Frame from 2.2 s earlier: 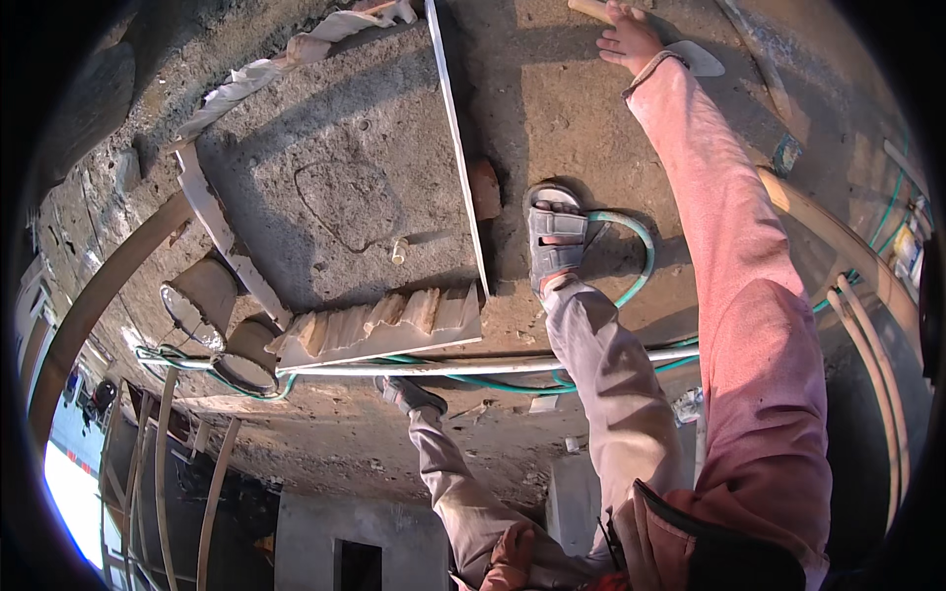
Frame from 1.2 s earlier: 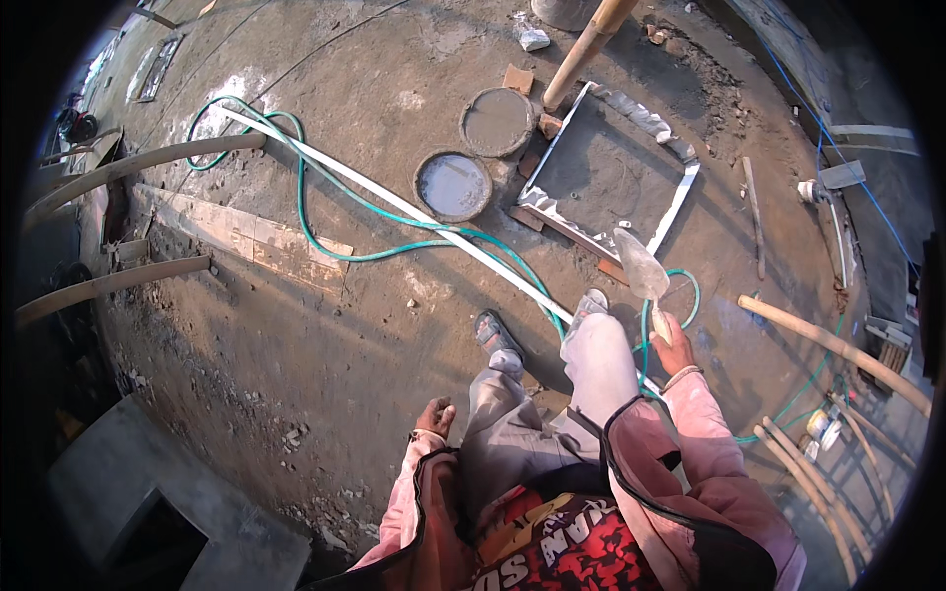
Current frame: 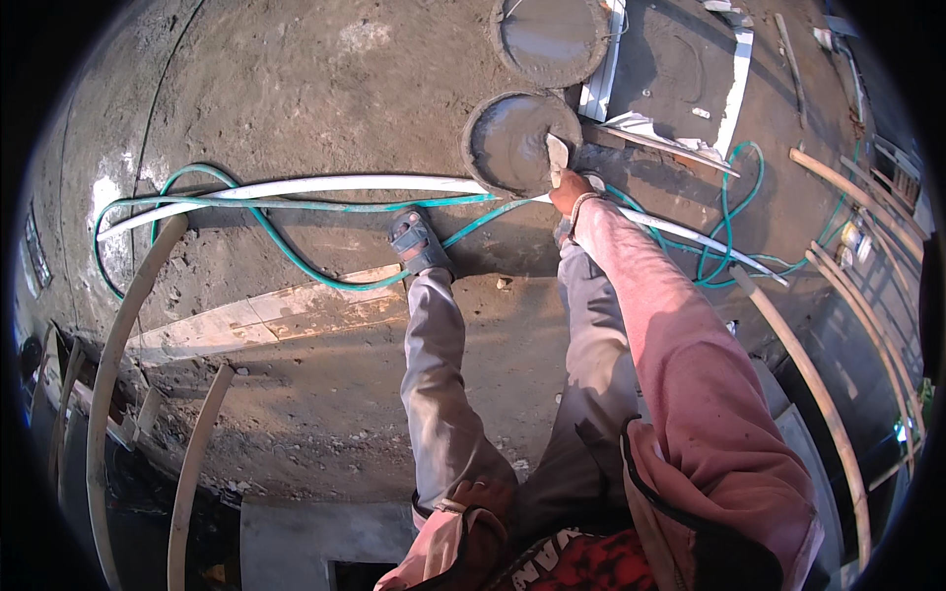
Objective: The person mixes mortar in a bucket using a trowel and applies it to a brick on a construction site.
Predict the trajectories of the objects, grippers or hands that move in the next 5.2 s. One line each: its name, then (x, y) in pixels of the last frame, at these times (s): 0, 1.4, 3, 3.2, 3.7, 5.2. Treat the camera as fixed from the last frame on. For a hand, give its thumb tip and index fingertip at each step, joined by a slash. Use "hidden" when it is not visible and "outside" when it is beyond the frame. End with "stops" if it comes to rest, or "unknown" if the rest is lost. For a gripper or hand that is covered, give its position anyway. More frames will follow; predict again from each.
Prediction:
trowel with wooden handle: (557, 160) (559, 171) (541, 167) (574, 151) (525, 169) (604, 203)
mortar bucket with wire handle: (522, 145) (522, 145) (504, 146) (504, 149) (504, 151) (515, 148)
left hand: (525, 486)/(519, 472) (464, 334)/(469, 293) (443, 128)/(449, 117) (443, 131)/(444, 114) (437, 140)/(448, 119) (421, 139)/(422, 124)
right hand: (554, 190)/(562, 177) (551, 271)/(561, 230) (586, 202)/(588, 180) (620, 194)/(623, 172) (537, 197)/(541, 192) (608, 250)/(603, 234)

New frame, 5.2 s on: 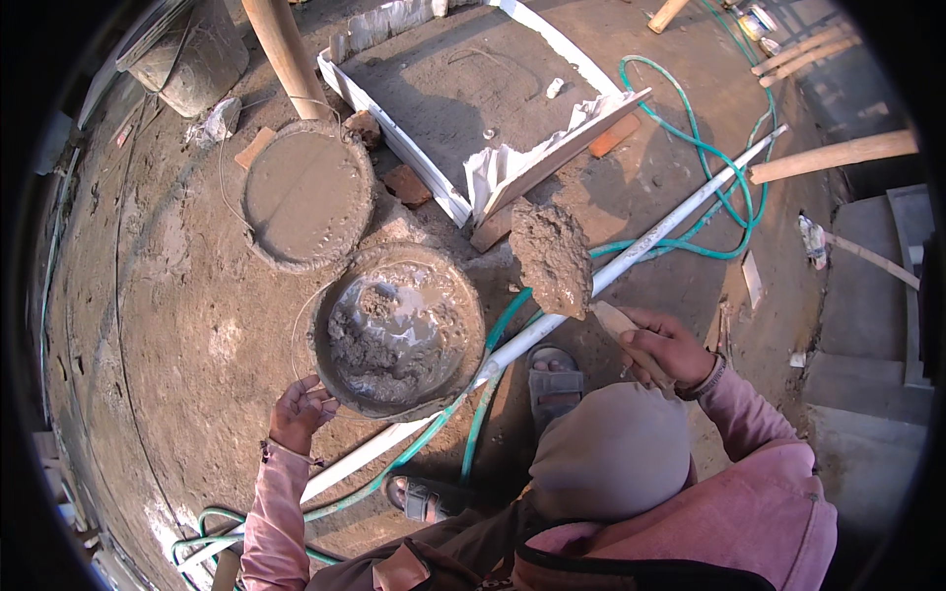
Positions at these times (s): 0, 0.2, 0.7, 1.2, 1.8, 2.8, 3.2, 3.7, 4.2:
trowel with wooden handle: (569, 281) (603, 208) (542, 259) (427, 292) (426, 346) (655, 204) (606, 194) (619, 201) (628, 175)
left hand: (319, 397)/(317, 378) (317, 396)/(317, 377) (322, 393)/(320, 371) (343, 405)/(323, 373) (347, 400)/(325, 375) (339, 408)/(325, 384) stops
right hand: (632, 333)/(610, 317) (638, 227)/(629, 235) (642, 300)/(613, 257) (491, 295)/(457, 278) (499, 369)/(471, 340) (681, 248)/(675, 218) (620, 235)/(621, 213) (653, 228)/(643, 209) (656, 209)/(656, 193)

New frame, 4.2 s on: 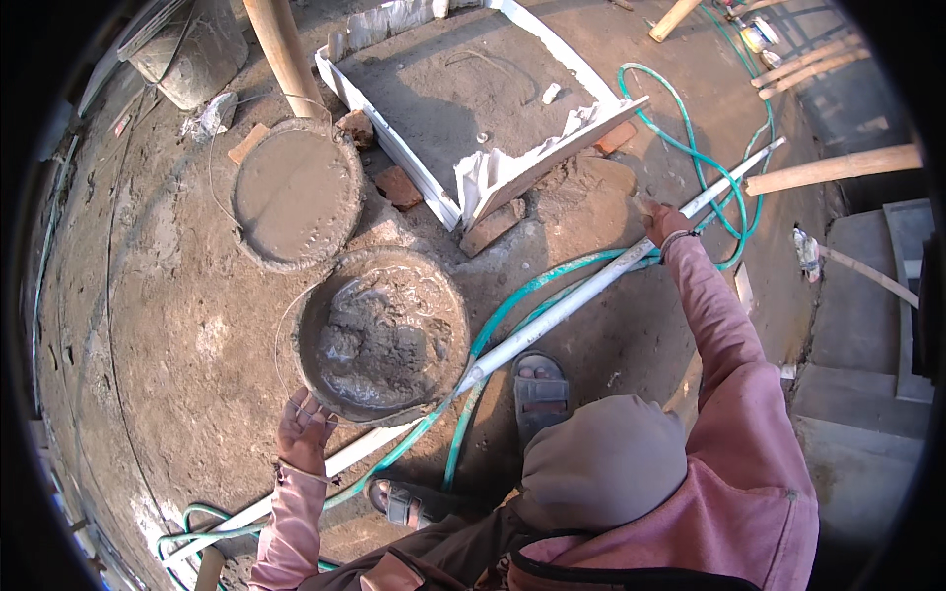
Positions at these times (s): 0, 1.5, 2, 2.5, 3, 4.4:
trowel with wooden handle: (621, 183) (594, 215) (616, 190) (614, 199) (587, 224) (538, 298)
right hand: (649, 218)/(649, 202) (615, 250)/(617, 243) (626, 230)/(631, 214) (621, 251)/(626, 220) (599, 272)/(605, 250) (593, 335)/(581, 314)

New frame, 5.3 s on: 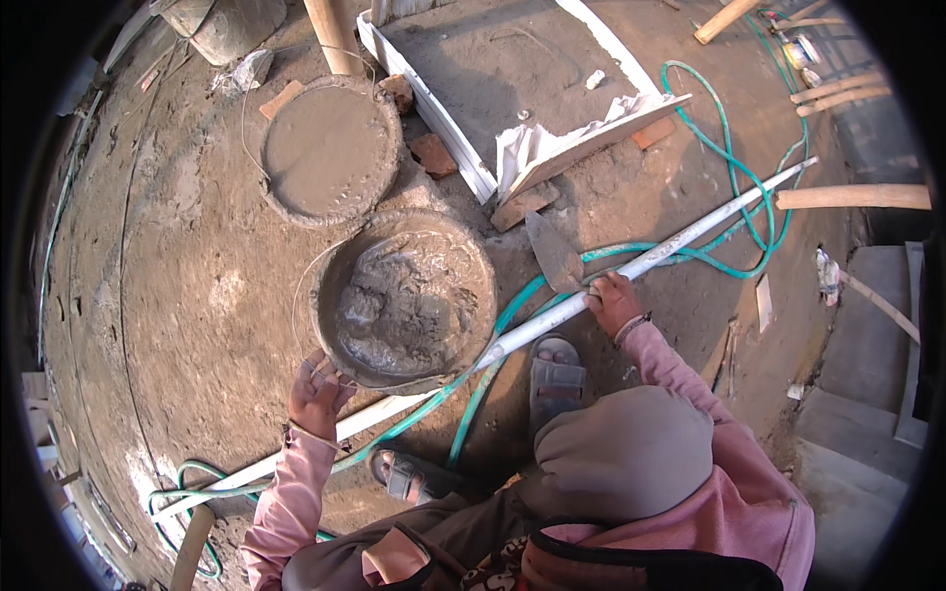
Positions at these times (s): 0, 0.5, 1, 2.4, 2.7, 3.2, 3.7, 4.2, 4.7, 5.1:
trowel with wooden handle: (562, 263) (619, 345) (619, 345) (619, 345) (619, 345) (619, 345) (619, 345) (652, 321) (410, 220) (443, 260)
mortar bucket with wire handle: (405, 301) (403, 303) (404, 302) (374, 335) (372, 345) (371, 349) (380, 330) (405, 298) (429, 302) (414, 308)
cement-stained brown brick: (523, 205) (523, 205) (516, 212) (668, 187) stops
orange-red brick: (653, 133) (653, 133) (653, 133) (653, 133) (647, 132) (653, 139) (712, 187) stops
left hand: (331, 377)/(326, 351) (333, 379)/(327, 352) (331, 383)/(324, 358) (312, 394)/(312, 390) (313, 398)/(311, 394) (315, 399)/(313, 392) (317, 392)/(320, 382) (331, 372)/(333, 350) (372, 358)/(359, 322) (383, 364)/(366, 325)
right hand: (585, 299)/(596, 279) (618, 325)/(625, 294) (512, 218)/(558, 173) (664, 164)/(679, 143) (640, 137)/(652, 115) (663, 141)/(679, 129) (672, 310)/(679, 294) (646, 368)/(657, 356) (478, 238)/(453, 218) (535, 277)/(519, 247)

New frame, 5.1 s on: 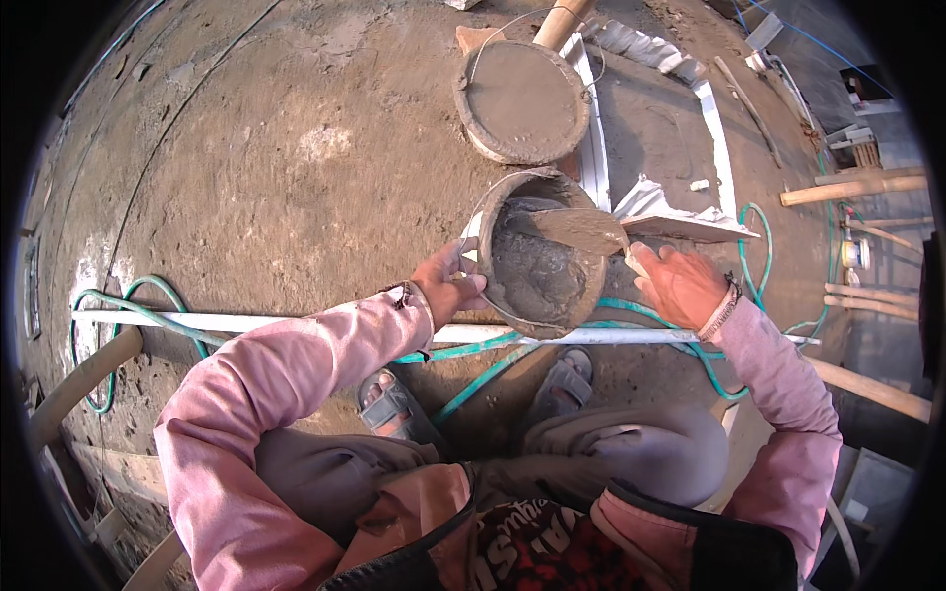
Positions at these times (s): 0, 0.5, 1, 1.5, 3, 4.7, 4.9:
trowel with wooden handle: (584, 233) (546, 300) (589, 288) (636, 243) (581, 233) (703, 296) (704, 282)
mortar bucket with wire handle: (538, 254) (554, 261) (528, 261) (502, 254) (554, 260) (494, 258) (507, 262)
left hand: (485, 282)/(477, 244) (497, 303)/(494, 259) (444, 290)/(444, 248) (413, 280)/(419, 253) (490, 293)/(486, 251) (411, 290)/(412, 259) (432, 292)/(436, 261)
right hand: (646, 284)/(644, 258) (569, 336)/(572, 332) (636, 350)/(618, 335) (679, 278)/(674, 250) (618, 271)/(620, 255) (705, 303)/(699, 302) (720, 277)/(718, 280)

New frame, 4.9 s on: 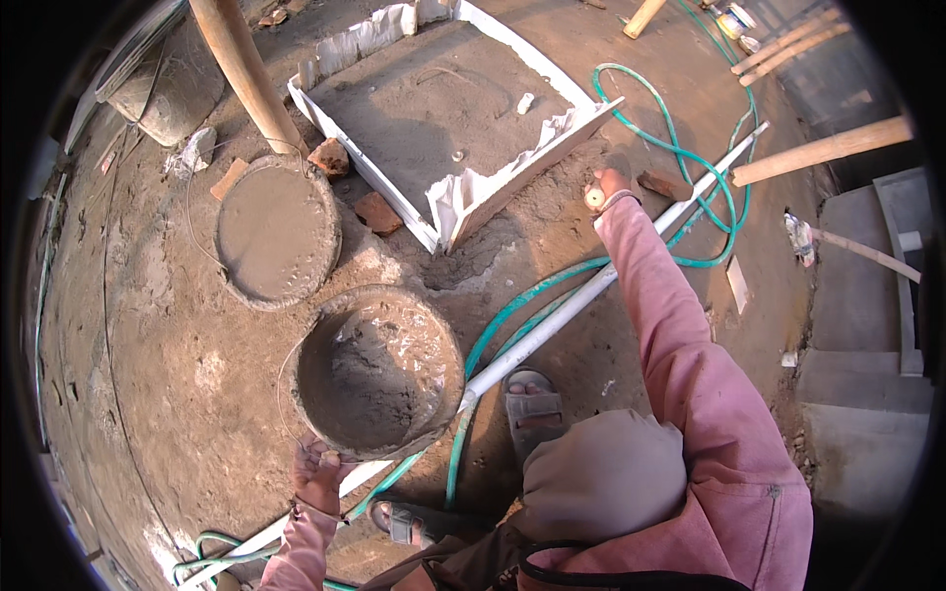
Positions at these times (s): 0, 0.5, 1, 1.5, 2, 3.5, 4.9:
trowel with wooden handle: (594, 189) (460, 324) (427, 343) (413, 395) (560, 276) (630, 144) (623, 178)
mortar bucket with wire handle: (377, 372) (395, 365) (397, 367) (394, 368) (366, 369) (359, 378) (362, 379)
left hand: (339, 453)/(324, 424) (359, 446)/(335, 405) (368, 442)/(346, 403) (355, 443)/(333, 406) (316, 448)/(302, 419) stops
right hand: (604, 172)/(605, 176) (548, 354)/(516, 314) (478, 369)/(465, 348) (468, 410)/(462, 409) (598, 347)/(576, 320) (634, 182)/(640, 171) (625, 185)/(623, 194)

